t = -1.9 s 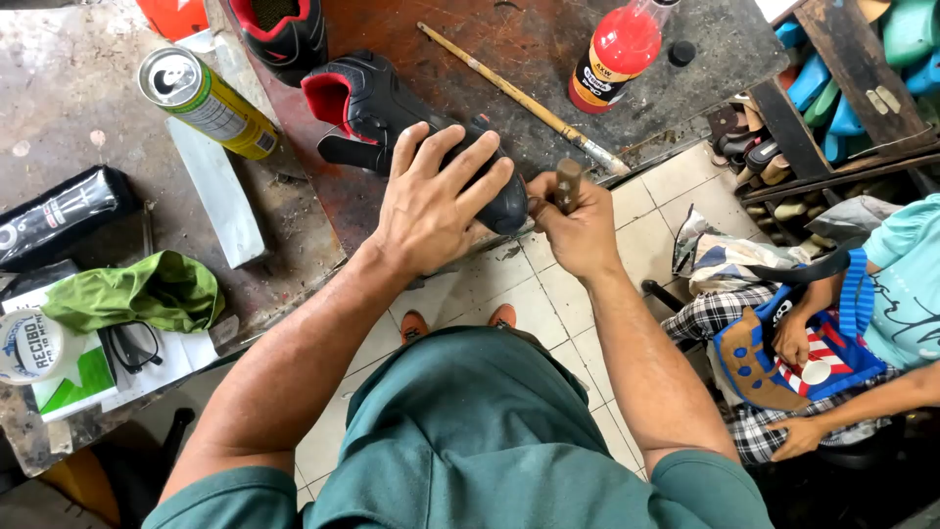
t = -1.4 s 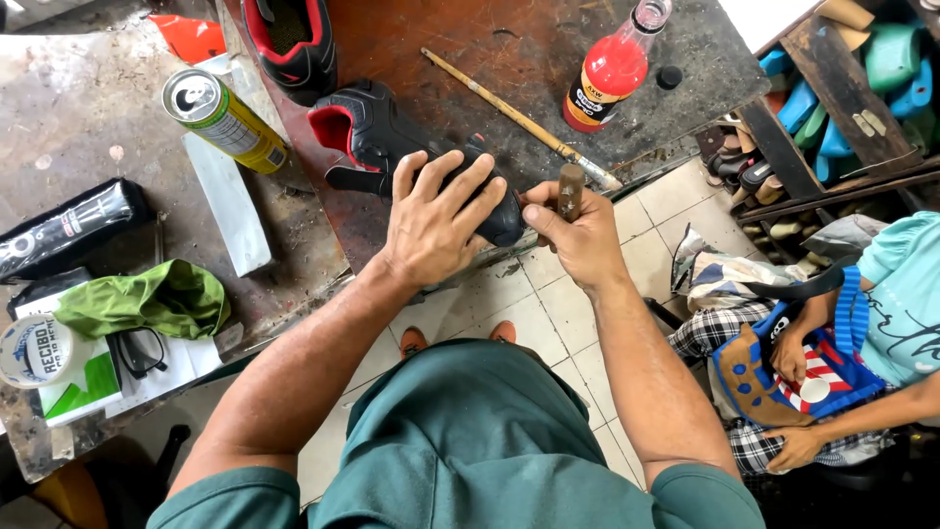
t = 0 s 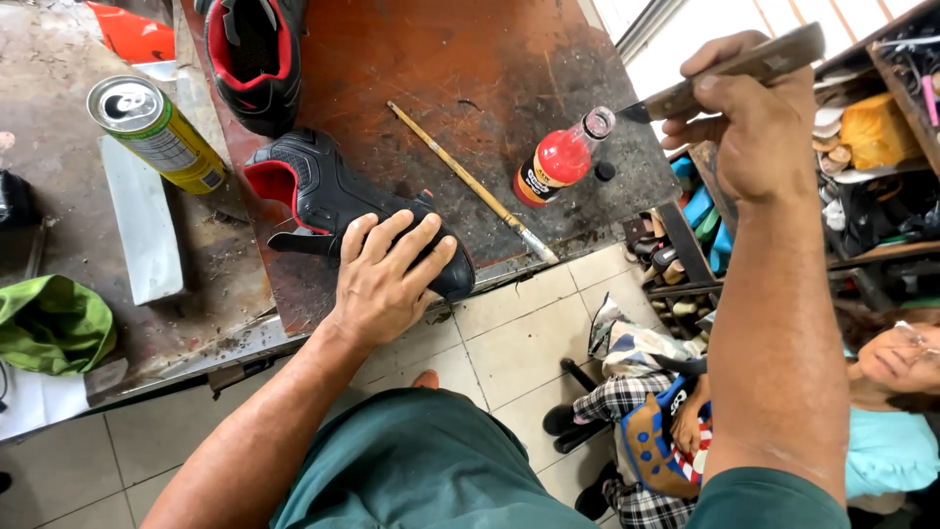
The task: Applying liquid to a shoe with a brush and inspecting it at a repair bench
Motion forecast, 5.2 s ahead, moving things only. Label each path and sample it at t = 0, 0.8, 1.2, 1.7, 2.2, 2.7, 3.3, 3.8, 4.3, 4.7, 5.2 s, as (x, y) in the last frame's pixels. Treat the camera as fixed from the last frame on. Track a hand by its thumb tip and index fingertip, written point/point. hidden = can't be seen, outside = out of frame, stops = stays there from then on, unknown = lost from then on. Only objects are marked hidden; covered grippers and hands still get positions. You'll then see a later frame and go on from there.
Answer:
black shoe with red lining: (352, 209) (346, 205) (339, 207) (340, 211) (334, 231) (337, 232) (337, 227) (335, 211) stops
wooden-handled cobbler's knife: (720, 76) (511, 177) (557, 195) (513, 235) (472, 200) (452, 182) (440, 195) stops
long wooden-handled brush: (472, 182) (472, 182) (472, 182) (472, 182) (472, 182) (472, 182) (472, 182) (473, 181) (606, 218) (766, 95) (706, 36)
left hand: (423, 273)/(447, 244) (439, 276)/(447, 246) (435, 269)/(445, 246) (430, 274)/(442, 251) (422, 277)/(440, 265) (424, 286)/(438, 265) (414, 271)/(429, 257) (422, 270)/(439, 253) (434, 281)/(443, 251) (420, 263)/(436, 251) (414, 263)/(434, 249)
right hand: (703, 87)/(689, 74) (523, 193)/(530, 174) (579, 194)/(606, 182) (527, 244)/(533, 196) (531, 211)/(527, 192) (490, 233)/(467, 196) (559, 213)/(569, 198) (512, 225)/(514, 223) (597, 231)/(625, 185) (690, 108)/(701, 93) (646, 65)/(662, 66)

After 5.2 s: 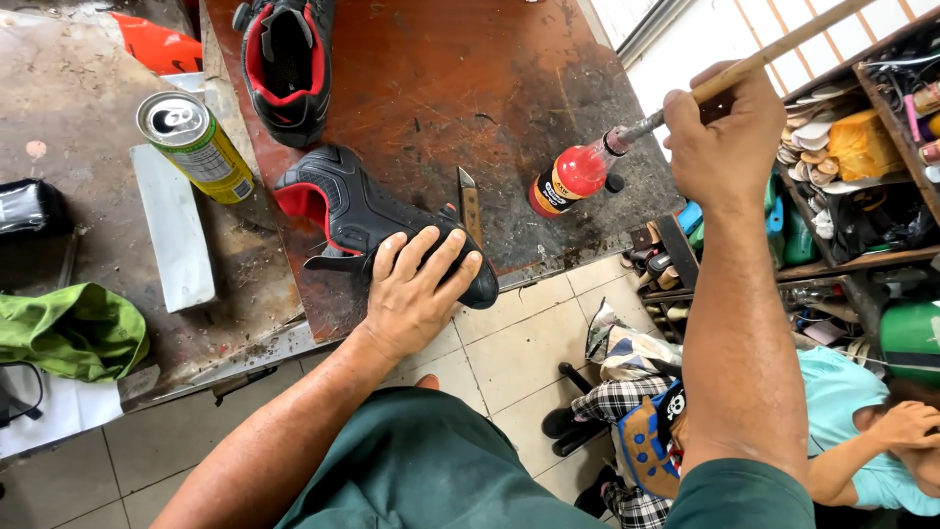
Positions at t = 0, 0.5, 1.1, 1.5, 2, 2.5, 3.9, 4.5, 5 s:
black shoe with red lining: (378, 220) (377, 222) (382, 221) (385, 221) (387, 223) (387, 221) (383, 220) (379, 218) (400, 229)
long wooden-handled brush: (742, 69) (714, 69) (817, 115) (633, 235) (603, 240) (592, 236) (604, 278) (617, 336) (673, 245)
right hand: (677, 90)/(693, 92) (630, 114)/(641, 119) (735, 111)/(745, 136) (658, 244)/(667, 236) (575, 277)/(594, 257) (562, 273)/(577, 265) (549, 299)/(567, 303) (556, 307)/(573, 321) unknown

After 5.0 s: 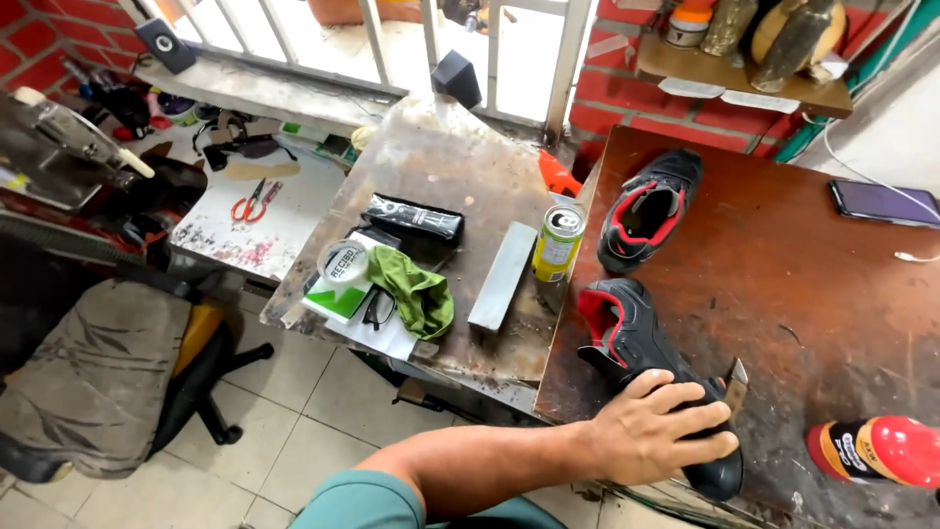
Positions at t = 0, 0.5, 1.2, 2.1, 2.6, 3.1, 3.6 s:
black shoe with red lining: (654, 367) (629, 347) (643, 358) (645, 355) (640, 356) stops
left hand: (697, 440)/(725, 439) (682, 444)/(708, 437) (679, 442)/(709, 442) (682, 442)/(713, 438) (684, 455)/(714, 439) (681, 461)/(714, 438) (681, 467)/(715, 440)

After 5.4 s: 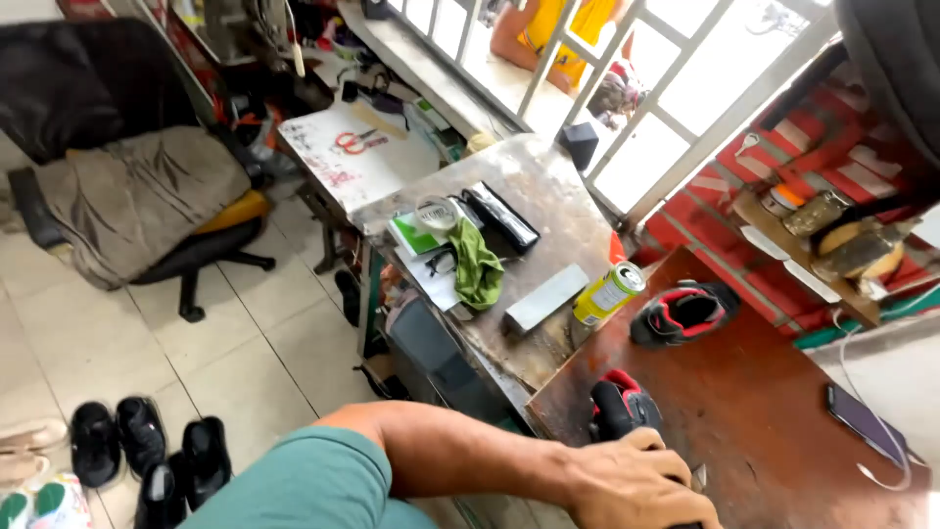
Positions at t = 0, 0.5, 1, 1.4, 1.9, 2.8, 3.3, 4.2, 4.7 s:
black shoe with red lining: (634, 426) (599, 452) (513, 447) (547, 454) (564, 458) (582, 451) (576, 454) (572, 457) (579, 455)
left hand: outside outside/(698, 493) (522, 496)/(588, 433) (560, 514)/(594, 421) (583, 506)/(600, 427) (591, 482)/(612, 434) (593, 486)/(601, 444) (586, 495)/(601, 444) (590, 493)/(612, 444)

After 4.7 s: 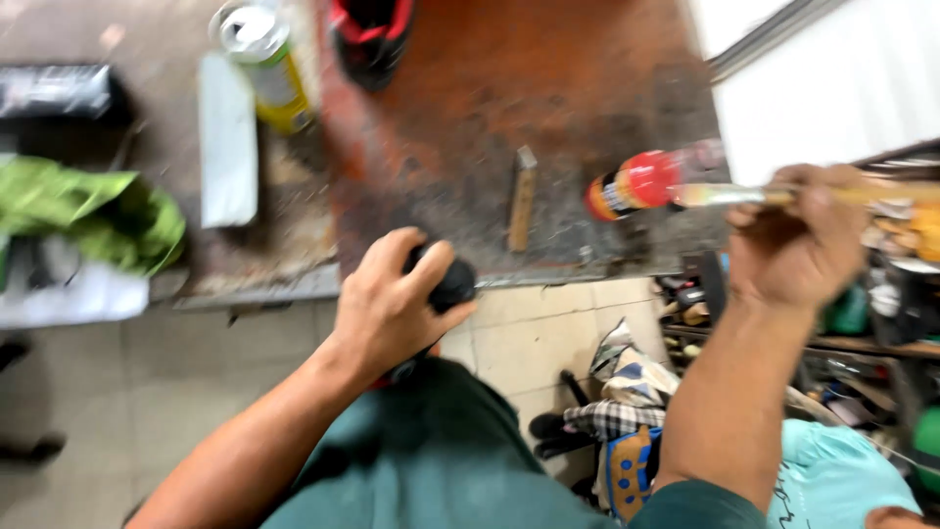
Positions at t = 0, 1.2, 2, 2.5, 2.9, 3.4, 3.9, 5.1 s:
black shoe with red lining: (429, 291) (440, 288) (440, 287) (439, 290) (410, 306) (287, 298) (297, 285) (292, 247)
long wooden-handled brush: (808, 194) (624, 297) (608, 269) (584, 235) (605, 286) (575, 427) (543, 429) (590, 401)
left hand: (466, 303)/(444, 256) (472, 313)/(442, 257) (473, 312)/(429, 252) (466, 318)/(424, 225) (459, 320)/(431, 240) (410, 266)/(443, 229) (403, 255)/(448, 206) (373, 298)/(439, 194)
right hand: (810, 197)/(819, 180) (531, 284)/(547, 279) (502, 271)/(515, 264) (465, 258)/(471, 250) (484, 289)/(492, 285) (503, 369)/(509, 376) (498, 392)/(488, 386) (493, 324)/(480, 341)

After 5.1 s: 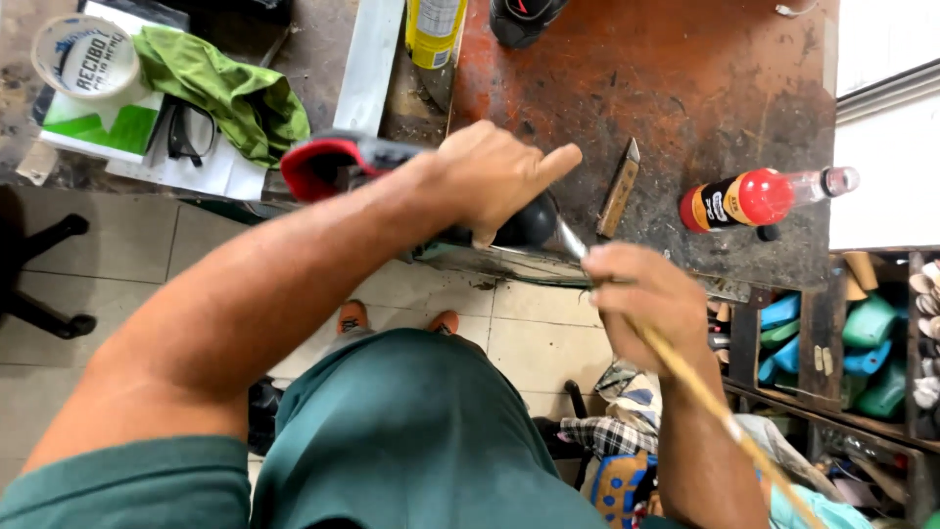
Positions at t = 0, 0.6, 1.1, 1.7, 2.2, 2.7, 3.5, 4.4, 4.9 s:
black shoe with red lining: (411, 176) (439, 141) (437, 140) (446, 134) (448, 135) (444, 140) (446, 154) (428, 154) (424, 153)
long wooden-handled brush: (690, 379) (735, 331) (718, 350) (684, 341) (734, 318) (707, 316) (696, 347) outside outside
left hand: (470, 244)/(563, 158) (510, 215)/(546, 174) (510, 210)/(540, 179) (520, 203)/(531, 188) (524, 216)/(540, 158) (523, 216)/(538, 160) (570, 184)/(533, 163) stops
right hand: (600, 289)/(587, 301) (600, 255)/(609, 263) (601, 243)/(602, 256) (612, 241)/(603, 262) (654, 249)/(665, 257) (612, 237)/(618, 249) (597, 250)/(603, 259) outside (870, 181)/(879, 173)

